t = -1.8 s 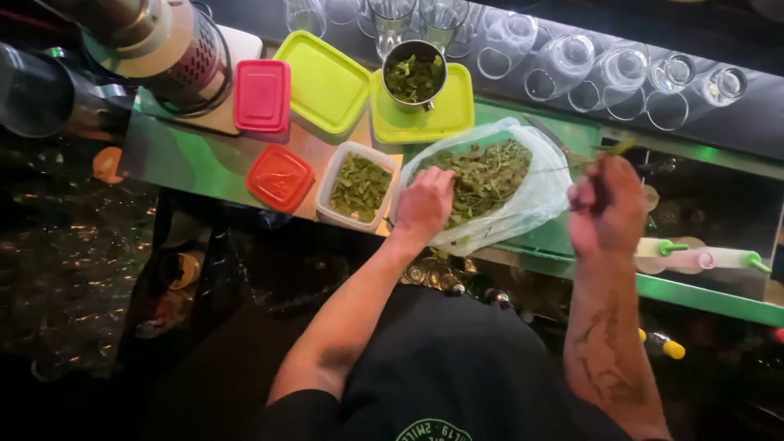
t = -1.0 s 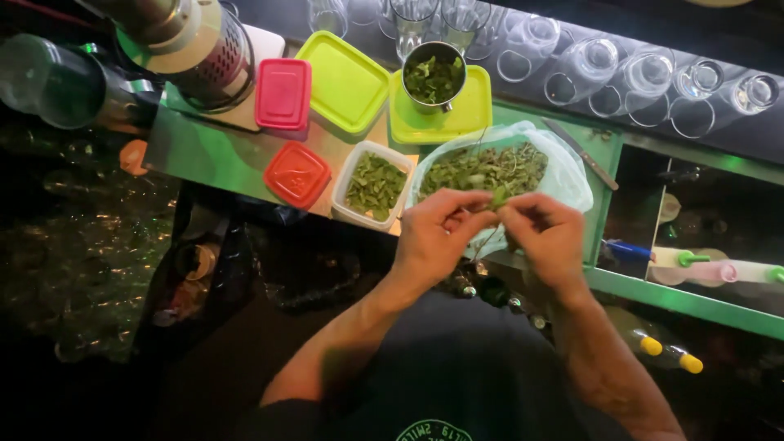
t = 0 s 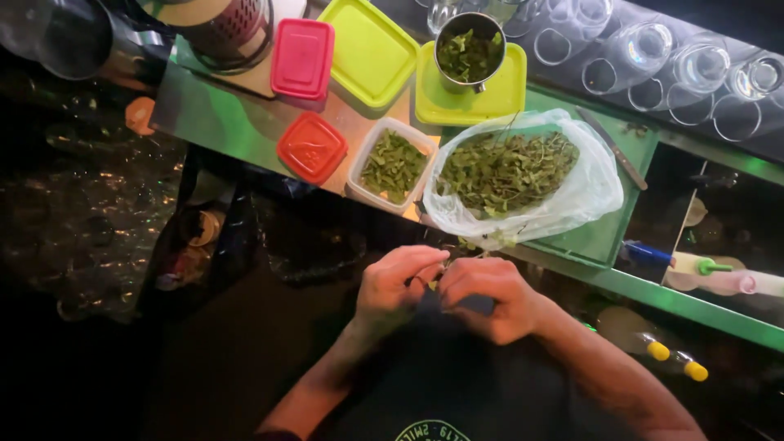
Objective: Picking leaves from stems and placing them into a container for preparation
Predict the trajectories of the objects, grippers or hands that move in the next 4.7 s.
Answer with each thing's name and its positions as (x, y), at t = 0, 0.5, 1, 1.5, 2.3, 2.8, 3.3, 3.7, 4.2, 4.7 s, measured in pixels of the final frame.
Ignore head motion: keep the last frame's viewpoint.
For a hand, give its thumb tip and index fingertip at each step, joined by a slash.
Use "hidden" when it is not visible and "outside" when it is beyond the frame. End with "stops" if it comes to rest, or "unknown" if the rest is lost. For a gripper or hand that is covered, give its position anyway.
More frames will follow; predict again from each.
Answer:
mint sprig: (441, 272) (442, 249) (483, 228) (356, 226) hidden hidden hidden hidden hidden hidden
mint sprig: hidden hidden hidden hidden (504, 164) (508, 167) (504, 180) (504, 197) (492, 203) (478, 197)
left hand: (440, 267)/(446, 256) (427, 255)/(434, 245) (460, 291)/(446, 251) (366, 254)/(368, 249) (396, 259)/(387, 234) (520, 194)/(495, 172) (482, 190)/(470, 150) (499, 153)/(519, 168) (430, 145)/(425, 143) (463, 178)/(463, 173)
right hand: (446, 312)/(444, 308) (449, 323)/(434, 311) (467, 231)/(465, 233) (430, 274)/(436, 196) (529, 171)/(533, 161) (514, 187)/(519, 182) (536, 188)/(540, 183) (521, 209)/(526, 200) (519, 232)/(520, 227) (512, 223)/(506, 212)

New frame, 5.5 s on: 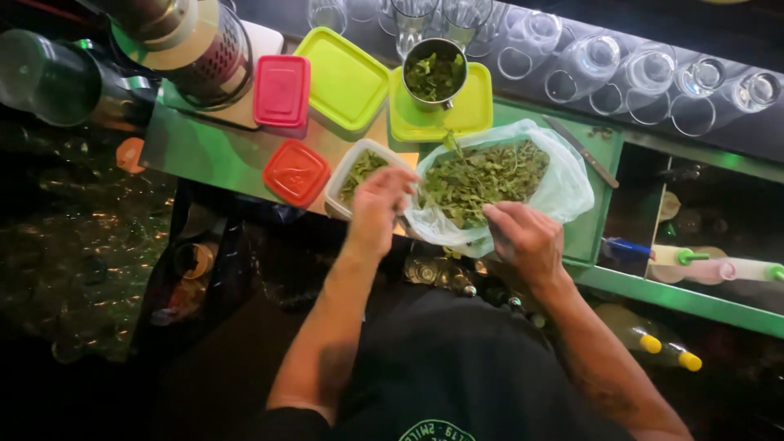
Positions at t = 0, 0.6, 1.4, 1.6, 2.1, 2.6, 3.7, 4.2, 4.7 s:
mint sprig: (456, 202) (516, 184) (465, 216) (495, 215) (478, 213) (448, 216) (170, 254) hidden hidden
left hand: (406, 175)/(414, 173) (474, 221)/(468, 194) (499, 261)/(501, 204) (449, 224)/(418, 163) (467, 220)/(466, 198) (430, 203)/(429, 199) (172, 263)/(165, 256) (469, 176)/(460, 171) (473, 179)/(474, 174)
right hand: (493, 214)/(486, 211) (521, 185)/(515, 184) (461, 233)/(464, 234) (482, 224)/(477, 221) (489, 225)/(478, 227) (476, 231)/(471, 232) (390, 307)/(394, 299) (475, 251)/(476, 251) (510, 177)/(510, 170)

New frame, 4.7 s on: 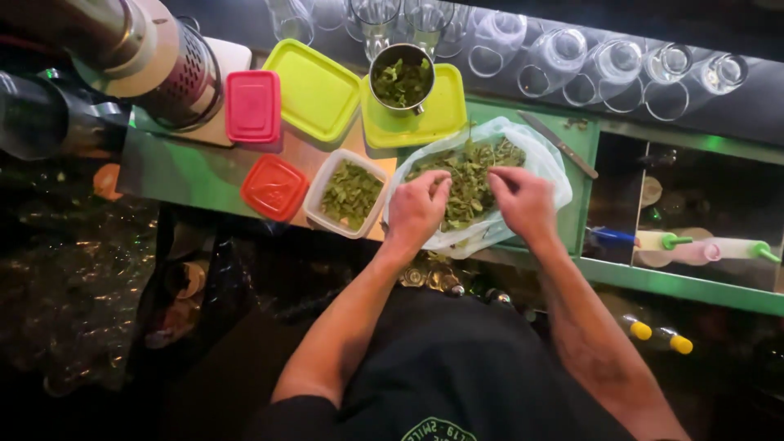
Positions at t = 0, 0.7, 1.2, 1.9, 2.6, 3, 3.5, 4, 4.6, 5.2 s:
mint sprig: (475, 178) (440, 211) (445, 216) (432, 228) (420, 219) (425, 229) (305, 237) hidden hidden hidden
left hand: (449, 182)/(450, 176) (435, 183)/(419, 163) (394, 200)/(392, 191) (429, 229)/(425, 220) (425, 230)/(421, 206) (376, 210)/(377, 212) (326, 240)/(324, 236) (295, 258)/(285, 245) (446, 191)/(437, 180) (296, 297)/(285, 297)
right hand: (487, 177)/(487, 170) (443, 212)/(439, 210) (452, 229)/(451, 240) (438, 234)/(435, 246) (433, 241)/(432, 253) (437, 242)/(434, 251) (421, 227)/(418, 222) (423, 205)/(423, 199) (509, 181)/(497, 194) (419, 203)/(423, 195)

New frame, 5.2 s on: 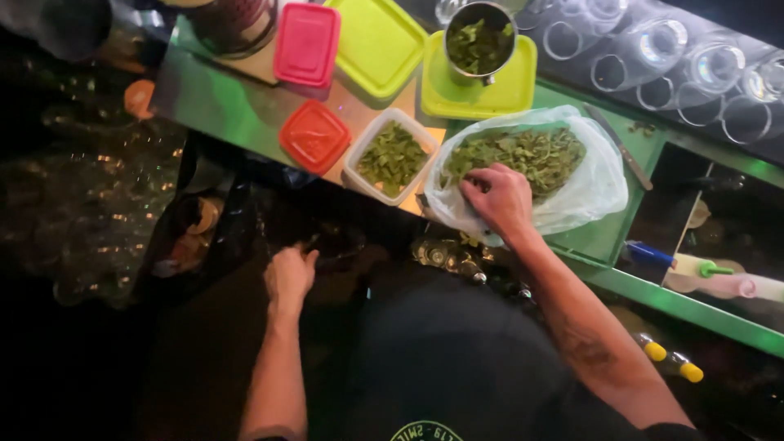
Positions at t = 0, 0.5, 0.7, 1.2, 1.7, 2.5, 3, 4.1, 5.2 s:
thin mint stem: hidden (492, 192) (508, 180) (449, 202) hidden hidden hidden hidden hidden
long leafy mint sprig: hidden hidden hidden hidden (467, 164) (479, 159) (451, 154) (442, 189) (455, 164)
left hand: (315, 255)/(303, 253) (414, 210)/(414, 199) (479, 186)/(468, 155) (437, 212)/(431, 202) (317, 241)/(305, 227) (491, 152)/(492, 145) (424, 137)/(426, 125) (491, 214)/(489, 198) (466, 163)/(467, 156)
right hand: (464, 183)/(469, 176) (488, 189)/(491, 182) (528, 171)/(525, 171) (479, 202)/(480, 186) (471, 170)/(472, 163) (493, 191)/(497, 166) (530, 171)/(531, 161) (499, 215)/(496, 217) (490, 203)/(488, 191)

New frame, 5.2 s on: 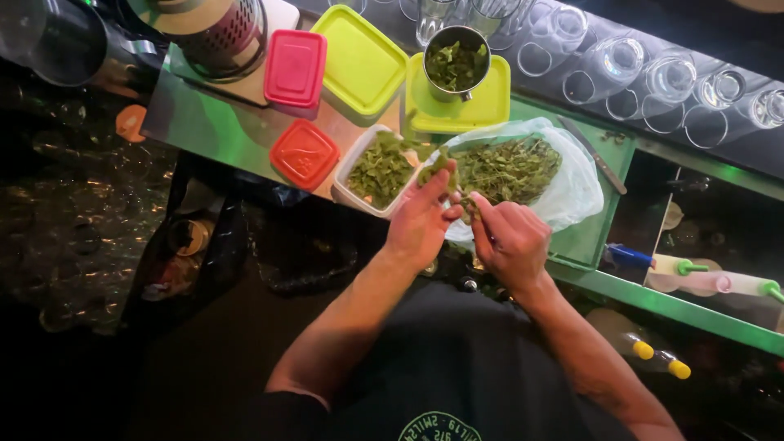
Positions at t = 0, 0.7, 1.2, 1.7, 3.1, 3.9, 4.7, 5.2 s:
long leafy mint sprig: (439, 174) (453, 177) (432, 183) (432, 181) (431, 186) (425, 196) (449, 180) (442, 193)
left hand: (449, 172)/(450, 166) (401, 190)/(387, 156) (458, 183)/(452, 191) (457, 199)/(456, 194) (426, 180)/(415, 169) (454, 210)/(438, 214) (440, 201)/(435, 184) (449, 196)/(447, 185)
right hand: (473, 209)/(471, 197) (499, 207)/(499, 198) (462, 209)/(465, 188) (469, 199)/(462, 208) (468, 208)/(465, 197) (468, 215)/(461, 200) (474, 197)/(474, 187) (464, 210)/(467, 202)

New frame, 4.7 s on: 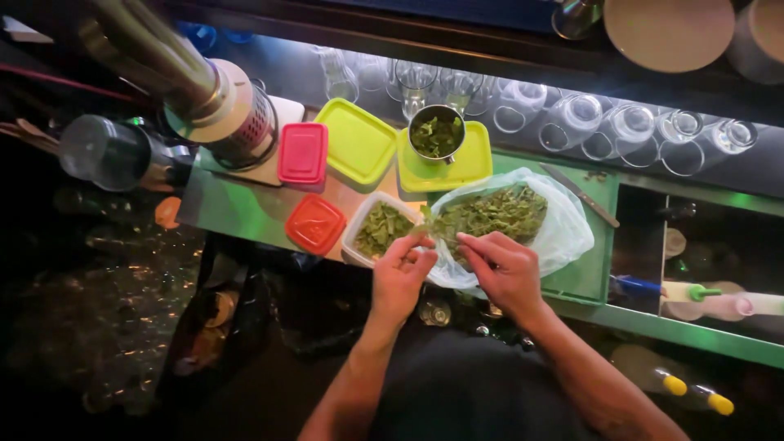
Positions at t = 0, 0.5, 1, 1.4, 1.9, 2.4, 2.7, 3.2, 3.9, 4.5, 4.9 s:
long leafy mint sprig: (439, 232) (433, 244) (438, 233) (405, 239) (409, 232) (465, 269) (424, 277) hidden hidden hidden hidden
small mint sprig: hidden hidden hidden hidden hidden hidden hidden (480, 207) (458, 250) (476, 247) hidden
left hand: (434, 251)/(429, 236) (442, 246)/(439, 236) (398, 237)/(373, 207) (404, 244)/(394, 253) (407, 235)/(403, 226) (400, 240)/(393, 222) (420, 299)/(423, 298) (318, 312)/(301, 304) (440, 255)/(432, 228) (393, 234)/(376, 210) (384, 288)/(387, 285)
right hand: (460, 245)/(458, 236) (453, 258)/(454, 250) (454, 240)/(452, 236) (421, 242)/(423, 243) (423, 236)/(421, 233) (484, 212)/(477, 213) (443, 259)/(436, 228) (494, 211)/(479, 205) (464, 245)/(464, 242) (480, 238)/(482, 239) (441, 262)/(437, 254)

